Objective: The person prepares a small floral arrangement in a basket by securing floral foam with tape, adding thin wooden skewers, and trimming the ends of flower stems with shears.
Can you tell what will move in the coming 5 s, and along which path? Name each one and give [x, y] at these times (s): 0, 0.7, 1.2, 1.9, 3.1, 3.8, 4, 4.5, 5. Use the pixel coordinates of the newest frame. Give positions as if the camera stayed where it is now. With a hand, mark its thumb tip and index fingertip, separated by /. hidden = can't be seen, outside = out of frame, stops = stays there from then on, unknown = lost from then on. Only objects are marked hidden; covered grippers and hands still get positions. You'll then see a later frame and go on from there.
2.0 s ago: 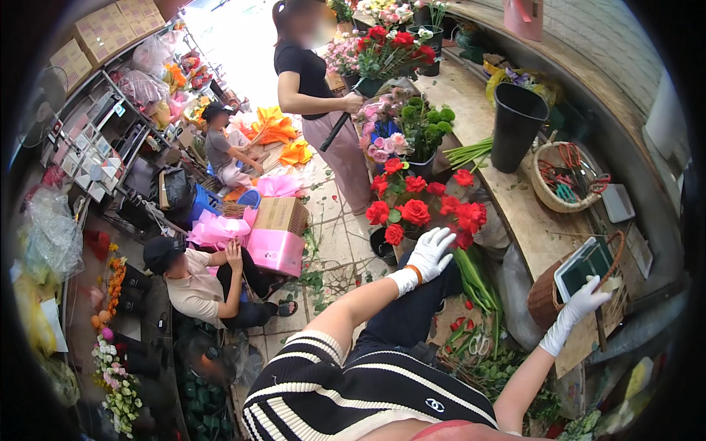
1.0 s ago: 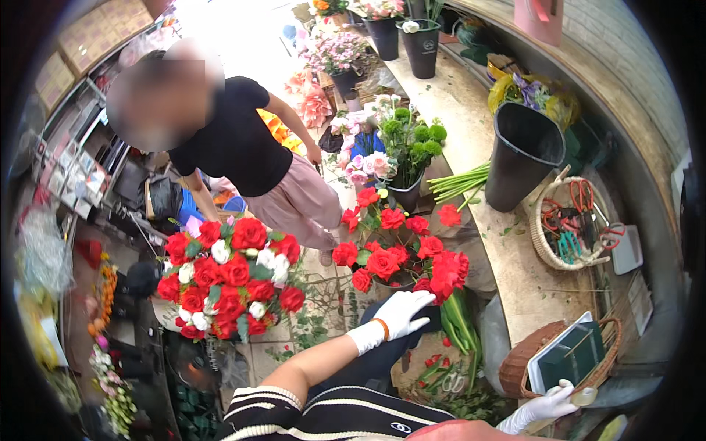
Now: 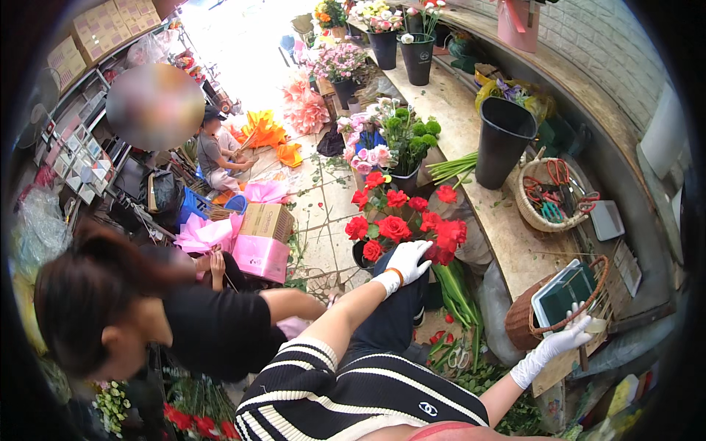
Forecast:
roll of clear tape: [595, 325] [520, 367] [498, 361] [476, 342] [437, 343] [448, 345] [450, 350] [438, 347] [446, 328]
left hand: [429, 263]/[431, 243] [425, 271]/[426, 246] [426, 270]/[427, 244] [465, 329]/[483, 312] [429, 344]/[437, 333] [440, 349]/[454, 340] [443, 355]/[459, 346] [435, 353]/[447, 343] [439, 326]/[453, 309]
right hand: [591, 316]/[585, 314] [533, 382]/[511, 369] [510, 374]/[492, 360] [474, 356]/[470, 341] [436, 350]/[442, 342] [457, 353]/[456, 352] [458, 358]/[457, 358] [455, 351]/[454, 354] [457, 344]/[454, 346]

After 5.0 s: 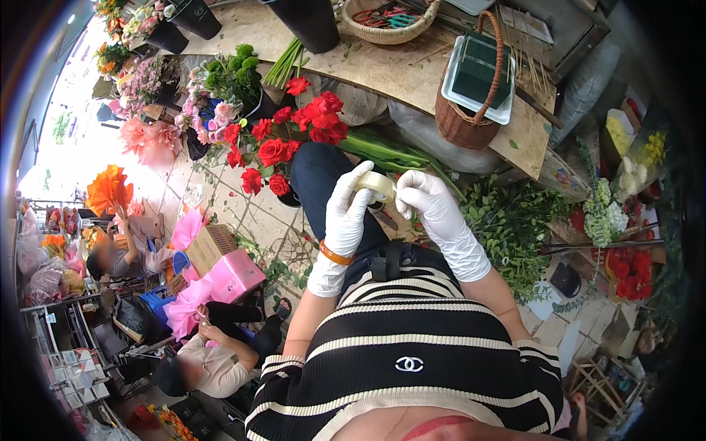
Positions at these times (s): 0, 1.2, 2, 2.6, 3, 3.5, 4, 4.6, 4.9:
roll of clear tape: [376, 185] [409, 201] [397, 216] [469, 172] [371, 296] [350, 380] [364, 396] [351, 324] [355, 363]
left hand: [369, 189]/[367, 164] [404, 217]/[388, 205] [382, 220]/[377, 217] [395, 188]/[395, 172] [321, 165]/[311, 151] [326, 177]/[324, 159] [329, 169]/[330, 150] [332, 165]/[332, 147] [333, 165]/[333, 146]
right hand: [400, 190]/[399, 194] [409, 219]/[410, 203] [404, 230]/[402, 213] [454, 191]/[466, 178] [361, 306]/[353, 290] [343, 405]/[313, 375] [357, 410]/[321, 401] [337, 373]/[286, 348] [333, 375]/[295, 371]

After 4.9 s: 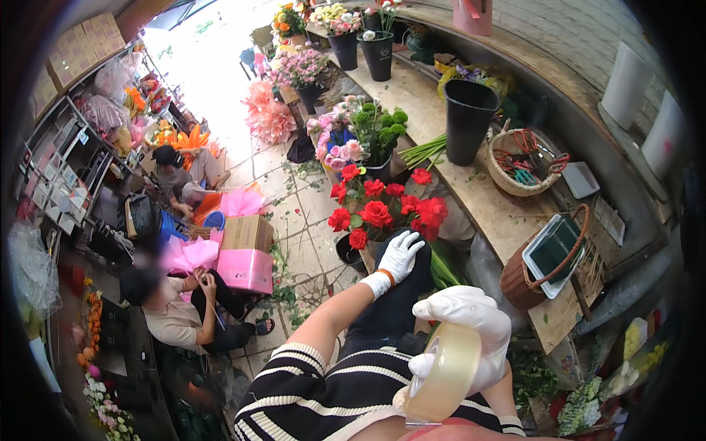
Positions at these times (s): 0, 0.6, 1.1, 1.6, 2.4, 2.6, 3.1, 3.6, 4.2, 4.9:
roll of clear tape: [443, 373] [449, 412] [426, 381] [482, 349] [460, 396] [466, 390] [486, 374] [497, 346] [518, 324] [543, 326]
wicker basket with floral foam on a white tray: [546, 259] [546, 259] [546, 259] [546, 259] [546, 259] [541, 262] [553, 266] [552, 252] [551, 257] [562, 253]
left hand: [412, 255]/[423, 242] [404, 253]/[414, 240] [405, 253]/[416, 242] [425, 255]/[437, 241] [576, 235]/[578, 240] [568, 246]/[570, 243] [578, 244]/[582, 241] [584, 258]/[586, 257] [584, 262]/[587, 262] [599, 261]/[602, 258]
right hand: [405, 382]/[412, 361] [385, 409]/[404, 397] [435, 431]/[439, 384] [476, 370]/[477, 365] [473, 389]/[472, 387] [478, 383]/[477, 380] [499, 364]/[498, 362] [508, 334]/[506, 333] [527, 313]/[527, 305] [552, 315]/[553, 307]

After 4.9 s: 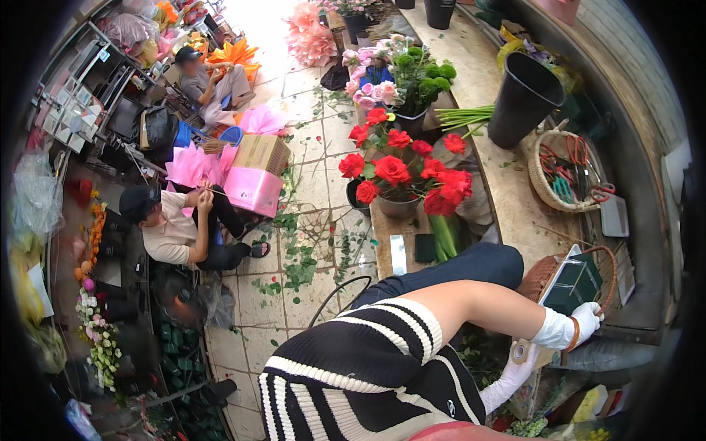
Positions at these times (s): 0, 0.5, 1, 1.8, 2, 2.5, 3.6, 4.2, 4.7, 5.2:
roll of clear tape: [520, 352] [508, 357] [505, 330] [493, 321] [492, 320] [517, 296] [516, 287] [517, 284] [521, 274] [523, 274]
left hand: [598, 318]/[601, 318] [554, 302]/[562, 297] [495, 336]/[517, 315] [498, 308]/[506, 306] [508, 295]/[515, 291] [537, 279]/[541, 276] [537, 276]/[534, 272] [535, 276]/[534, 273] [536, 276]/[537, 262] [532, 269]/[532, 269]
right hand: [532, 346]/[536, 337] [524, 347]/[523, 341] [504, 327]/[507, 330] [496, 318]/[499, 317] [509, 312]/[503, 307] [530, 297]/[527, 291] [527, 293]/[526, 288] [526, 290]/[525, 283] [529, 283]/[527, 277] [530, 286]/[526, 274]

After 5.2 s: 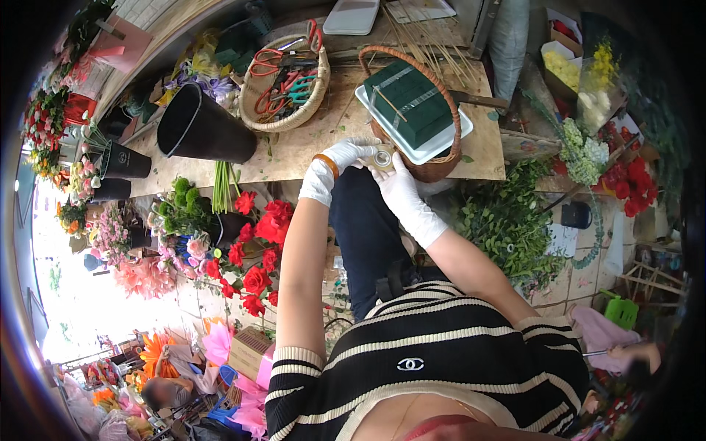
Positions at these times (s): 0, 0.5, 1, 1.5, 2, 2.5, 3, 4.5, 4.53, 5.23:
roll of clear tape: [382, 158] [375, 147] [376, 136] [377, 119] [396, 99] [406, 102] [420, 90] [455, 95] [453, 98] [464, 120]
left hand: [377, 149]/[379, 145] [376, 149]/[375, 136] [377, 137]/[372, 124] [376, 123]/[364, 110] [400, 110]/[383, 100] [396, 153]/[388, 145] [395, 151]/[390, 147] [386, 159]/[383, 159] stops
right hand: [396, 152]/[384, 152] [375, 169]/[373, 167] [390, 134]/[386, 130] [432, 36]/[422, 31] [401, 79]/[398, 88] [414, 100]/[416, 104] [425, 89]/[422, 91] [457, 101]/[457, 96] [455, 103]/[454, 98] [455, 122]/[458, 122]

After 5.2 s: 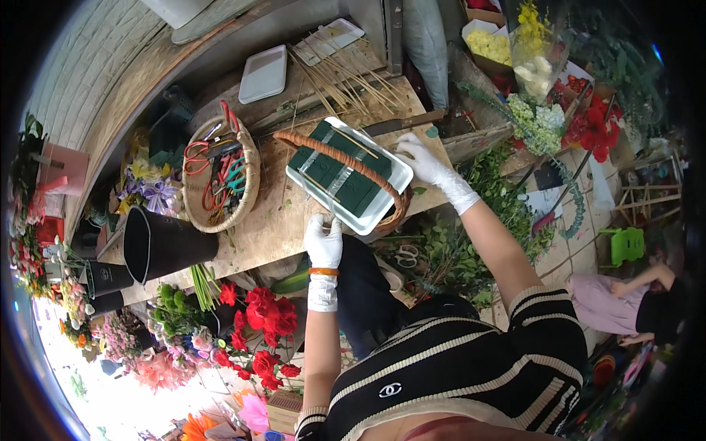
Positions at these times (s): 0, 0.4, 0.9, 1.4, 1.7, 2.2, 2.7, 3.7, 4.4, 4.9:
roll of clear tape: [404, 151] [380, 123] [355, 128] [348, 130] [343, 133] [344, 139] [331, 171] [304, 240] [319, 224] [332, 212]
left hand: [338, 220]/[332, 225] [337, 214]/[333, 217] [329, 225]/[322, 209] [358, 139]/[344, 127] [357, 138]/[346, 129] [339, 134]/[344, 133] [341, 150]/[342, 147] [295, 226]/[300, 223] [315, 213]/[317, 205] [329, 200]/[336, 196]
right hand: [395, 157]/[398, 154] [378, 108]/[374, 122] [343, 124]/[352, 128] [351, 96]/[355, 124] [352, 118]/[369, 120] [378, 132]/[357, 111] [370, 187]/[330, 127] [377, 184]/[338, 126] [377, 183]/[331, 129] [383, 176]/[339, 134]

